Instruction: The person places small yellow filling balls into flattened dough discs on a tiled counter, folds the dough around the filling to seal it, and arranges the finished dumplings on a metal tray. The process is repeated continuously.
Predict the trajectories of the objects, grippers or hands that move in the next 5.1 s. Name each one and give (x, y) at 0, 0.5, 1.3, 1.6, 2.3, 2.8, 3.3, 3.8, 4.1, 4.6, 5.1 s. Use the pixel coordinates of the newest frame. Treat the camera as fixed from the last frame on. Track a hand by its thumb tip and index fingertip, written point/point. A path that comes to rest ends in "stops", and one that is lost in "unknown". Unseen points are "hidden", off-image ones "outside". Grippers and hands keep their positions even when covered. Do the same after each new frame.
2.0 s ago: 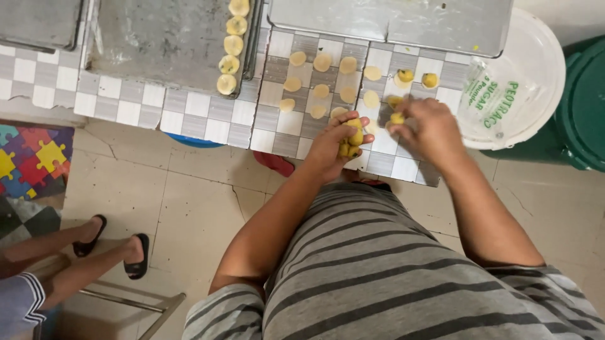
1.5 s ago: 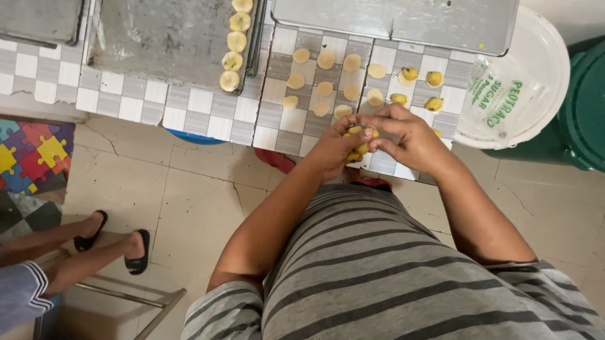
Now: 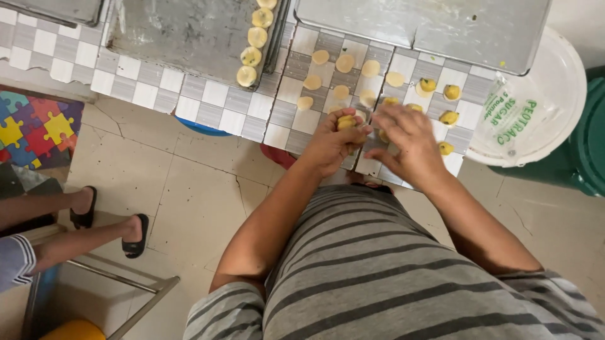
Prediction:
large silver metal tray: (421, 23) (421, 23) (421, 23) (421, 23) (421, 23) (421, 23) (421, 23) (421, 23) outside (463, 4) (282, 74)
handful of yellow filling: (348, 126) (363, 125) (353, 105) (353, 99) hidden hidden hidden hidden hidden hidden hidden
yellow filling ball: hidden hidden (373, 96) (370, 69) (374, 65) stops
left hand: (364, 132)/(354, 111) (362, 111)/(363, 109) (355, 91)/(353, 93) (350, 92)/(349, 86) (362, 130)/(355, 110) (349, 103)/(341, 85) (329, 103)/(322, 86) (306, 110)/(299, 93) (304, 111)/(297, 96) (313, 110)/(306, 92) (82, 145)/(152, 99)
right hand: (363, 151)/(370, 118) (372, 137)/(371, 119) (370, 102)/(370, 90) (368, 74)/(372, 61) (369, 105)/(364, 80) (351, 106)/(345, 98) (344, 63)/(349, 49) (489, 34)/(509, 9) (535, 20)/(534, 40) (581, 64)/(587, 72) (511, 42)/(505, 51)

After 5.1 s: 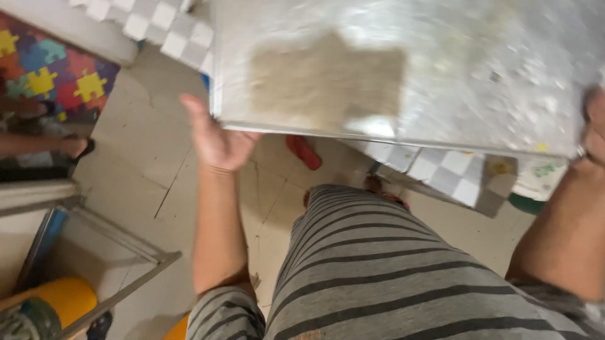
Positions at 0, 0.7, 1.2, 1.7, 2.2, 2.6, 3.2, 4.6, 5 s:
large silver metal tray: (402, 61) (81, 210) (175, 170) (228, 121) (236, 111) (223, 85) hidden hidden hidden
dough disc with yellow filling: (512, 138) (512, 138) (512, 138) (512, 138) (512, 138) (512, 138) (512, 138) (536, 125) (507, 123)
left hand: (182, 98)/(244, 67) (88, 315)/(94, 307) (170, 221)/(174, 209) (218, 147)/(224, 147) (253, 145)/(251, 145) (249, 160)/(246, 154) (262, 133)/(260, 122) (547, 124)/(559, 108) (515, 123)/(532, 108)
right hand: (589, 75)/(580, 83) (286, 168)/(275, 155) (327, 177)/(321, 167) (367, 199)/(363, 185) (373, 211)/(369, 196) (369, 203)/(365, 187) (529, 155)/(528, 147) (555, 124)/(564, 111) (523, 118)/(539, 110)

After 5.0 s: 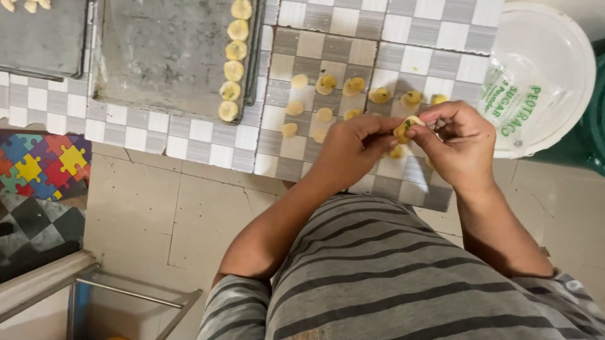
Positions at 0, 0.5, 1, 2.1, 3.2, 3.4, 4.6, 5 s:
dough disc with yellow filling: (408, 128) (359, 128) (325, 136) (313, 115) (287, 145) (276, 149) (284, 149) (283, 147)
left hand: (398, 141)/(408, 123) (348, 137)/(348, 119) (325, 144)/(325, 123) (299, 156)/(293, 108) (278, 140)/(293, 141) (271, 138)/(284, 143) (247, 147)/(251, 135) (248, 148)/(251, 135)
right hand: (410, 129)/(420, 119) (367, 138)/(370, 119) (342, 143)/(328, 128) (317, 125)/(310, 109) (277, 152)/(281, 139) (264, 164)/(271, 135) (284, 157)/(284, 142) (282, 154)/(289, 133)

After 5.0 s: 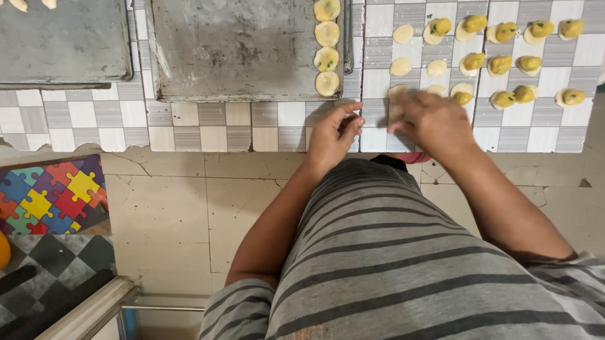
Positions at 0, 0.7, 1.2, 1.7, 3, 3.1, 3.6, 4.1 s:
dough disc with yellow filling: (395, 113) (395, 114) (392, 114) (393, 115) (284, 54) stops
dough disc with yellow filling: (438, 30) (438, 30) (438, 30) (438, 30) (436, 30) (435, 30) (452, 56) (543, 41)
left hand: (359, 122)/(360, 106) (360, 121)/(362, 106) (359, 122)/(360, 105) (343, 131)/(344, 113) (309, 80)/(284, 46) (320, 84)/(296, 51) (446, 78)/(446, 25) (516, 67)/(523, 41)
right hand: (392, 122)/(400, 96) (387, 101)/(406, 28) (395, 116)/(379, 91) (398, 123)/(400, 119) (458, 25)/(453, 19) (451, 24)/(445, 29) (451, 58)/(463, 54) (528, 48)/(548, 27)

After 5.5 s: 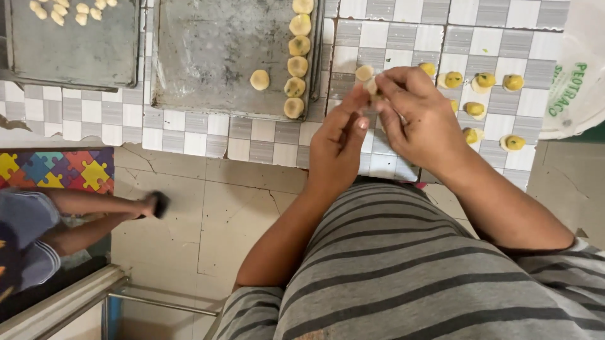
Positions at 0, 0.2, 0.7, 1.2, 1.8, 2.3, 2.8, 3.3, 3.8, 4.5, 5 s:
dough disc with yellow filling: (372, 87) (367, 98) (366, 104) (364, 115) (362, 136) (362, 140) (360, 140) (358, 140) (369, 139) (197, 42) (224, 66)
left hand: (362, 120)/(357, 88) (353, 111)/(347, 83) (362, 112)/(363, 96) (356, 113)/(364, 109) (353, 125)/(359, 137) (331, 134)/(336, 138) (319, 132)/(328, 131) (328, 136)/(333, 130) (355, 140)/(362, 137) (206, 61)/(202, 45) (208, 98)/(218, 58)
right hand: (376, 100)/(375, 80) (372, 97)/(366, 92) (370, 103)/(368, 95) (360, 132)/(370, 100) (362, 145)/(367, 132) (363, 147)/(366, 137) (327, 123)/(335, 81) (362, 142)/(363, 75) (410, 117)/(418, 65) (416, 140)/(423, 114) (412, 136)/(419, 115)

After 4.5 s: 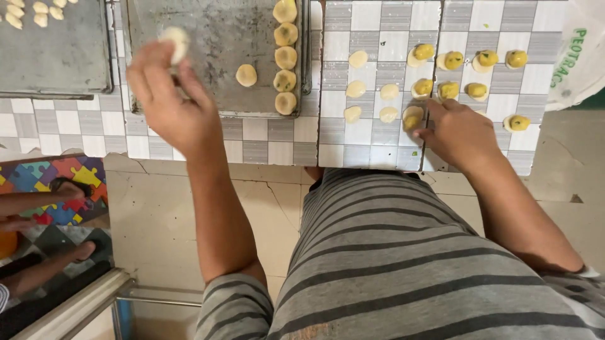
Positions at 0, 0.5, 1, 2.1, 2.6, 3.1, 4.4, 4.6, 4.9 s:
dough disc with yellow filling: (173, 44) (207, 62) (210, 67) stops
dough disc with yellow filling: (412, 119) (413, 117) (412, 119) (429, 120) (424, 114) (408, 126) (401, 110) (399, 112) (396, 118)
left hand: (186, 64)/(180, 46) (193, 98)/(200, 53) (233, 94)/(243, 56) (427, 129)/(429, 111) (408, 133)/(410, 114) (401, 131)/(400, 109) (401, 152)/(395, 114) (381, 130)/(377, 101) (384, 124)/(386, 104)
right hand: (418, 129)/(424, 101) (414, 125)/(419, 102) (411, 129)/(414, 108) (421, 134)/(430, 99) (414, 118)/(429, 96) (415, 125)/(411, 122) (406, 122)/(405, 96) (404, 119)/(401, 106) (401, 131)/(402, 97)

